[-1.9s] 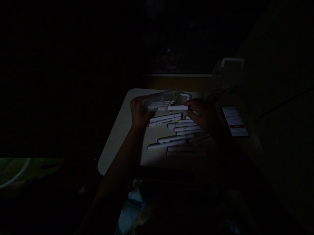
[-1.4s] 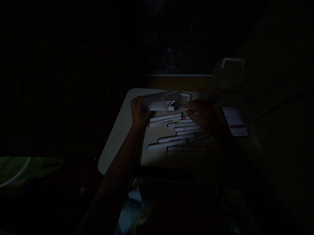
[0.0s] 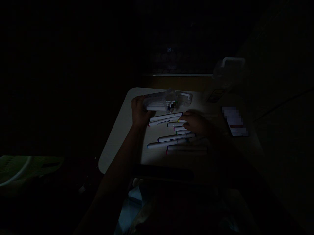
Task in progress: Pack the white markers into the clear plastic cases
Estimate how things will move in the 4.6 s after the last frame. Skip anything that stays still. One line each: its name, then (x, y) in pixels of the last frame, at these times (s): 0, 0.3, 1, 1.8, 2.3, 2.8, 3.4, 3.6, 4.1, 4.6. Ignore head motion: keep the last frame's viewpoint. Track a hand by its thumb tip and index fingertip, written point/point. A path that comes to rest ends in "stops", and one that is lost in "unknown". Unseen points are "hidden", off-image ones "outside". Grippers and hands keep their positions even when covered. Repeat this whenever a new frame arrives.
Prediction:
white marker with yellow cap: (183, 121) (183, 121) (182, 121) (187, 116) (197, 110) (203, 98) (187, 98) (185, 99) (177, 102) (163, 102)
right hand: (184, 124)/(178, 122) (183, 124)/(178, 121) (182, 124)/(176, 122) (187, 117)/(179, 115) (202, 105)/(197, 97) (217, 95)/(216, 85) (200, 97)/(200, 94) (197, 101)/(196, 96) (194, 104)/(190, 102) (192, 108)/(188, 106)

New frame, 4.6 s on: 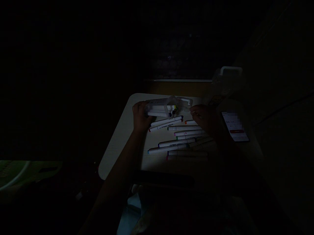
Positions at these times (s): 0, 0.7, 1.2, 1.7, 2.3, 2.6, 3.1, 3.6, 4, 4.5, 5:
white marker with dark gray cap: (185, 128) (185, 128) (179, 131) (182, 127) (193, 116) (196, 111) (192, 106) (180, 109) (165, 108) hidden hidden
white marker with pink cap: (191, 133) (191, 133) (191, 133) (191, 133) (191, 133) (191, 133) (191, 133) (191, 133) (191, 133) (191, 133) (181, 133)
right hand: (192, 114)/(188, 112) (183, 132)/(178, 130) (182, 133)/(176, 129) (184, 129)/(178, 126) (195, 115)/(193, 96) (201, 111)/(203, 94) (199, 108)/(206, 99) (191, 113)/(188, 109) (191, 114)/(187, 112) (185, 126)/(181, 124) (180, 135)/(176, 133)

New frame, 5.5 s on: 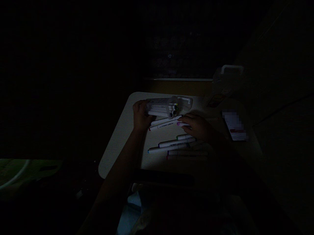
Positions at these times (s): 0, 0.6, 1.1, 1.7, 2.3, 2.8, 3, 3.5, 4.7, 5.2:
white marker with pink cap: (184, 124) (194, 115) (193, 116) (189, 106) (179, 111) (175, 113) (172, 112) (162, 111) hidden hidden
white marker with green cap: (187, 136) (187, 136) (187, 136) (187, 136) (187, 136) (187, 136) (187, 136) (187, 136) (195, 116) (195, 109)
right hand: (183, 126)/(177, 121) (193, 117)/(188, 110) (204, 109)/(203, 102) (199, 108)/(199, 105) (189, 115)/(186, 113) (188, 117)/(183, 114) (188, 117)/(184, 114) (184, 131)/(180, 128) (195, 119)/(186, 109) (206, 107)/(206, 98)

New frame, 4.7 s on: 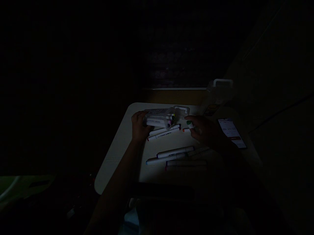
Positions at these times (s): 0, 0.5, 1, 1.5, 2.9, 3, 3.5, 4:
white marker with green cap: (191, 127) (191, 122) (187, 118) (178, 123) (174, 122) (174, 122) (172, 121) (162, 122)
right hand: (192, 129)/(183, 119) (202, 118)/(201, 110) (196, 119)/(198, 114) (187, 125)/(183, 121) (187, 125)/(184, 122) (187, 125)/(183, 122) (186, 125)/(181, 123) (180, 133)/(173, 129)

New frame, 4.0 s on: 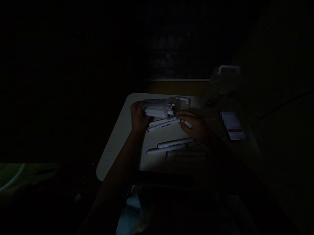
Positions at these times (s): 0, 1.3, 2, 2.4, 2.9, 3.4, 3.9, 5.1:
white marker with orange cap: hidden hidden hidden (191, 121) (189, 123) (196, 109) (189, 103) (164, 105)
right hand: (181, 123)/(173, 119) (178, 131)/(165, 125) (178, 130)/(165, 125) (191, 123)/(186, 118) (189, 125)/(183, 123) (207, 106)/(207, 93) (200, 103)/(204, 98) (186, 117)/(182, 115)

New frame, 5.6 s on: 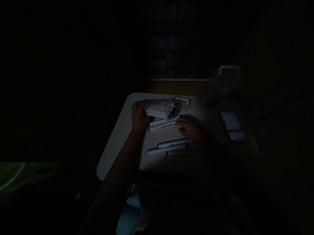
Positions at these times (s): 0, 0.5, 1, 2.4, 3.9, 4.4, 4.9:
white marker with red cap: (165, 125) (170, 127) (176, 121) (187, 105) (164, 106) hidden hidden
white marker with purple cap: (176, 142) (176, 142) (176, 142) (176, 142) (176, 142) (176, 141) (180, 127)
right hand: (180, 129)/(174, 127) (184, 129)/(180, 128) (189, 121)/(184, 119) (201, 106)/(202, 105) (180, 144)/(175, 136) (182, 145)/(179, 142) (185, 130)/(184, 129)

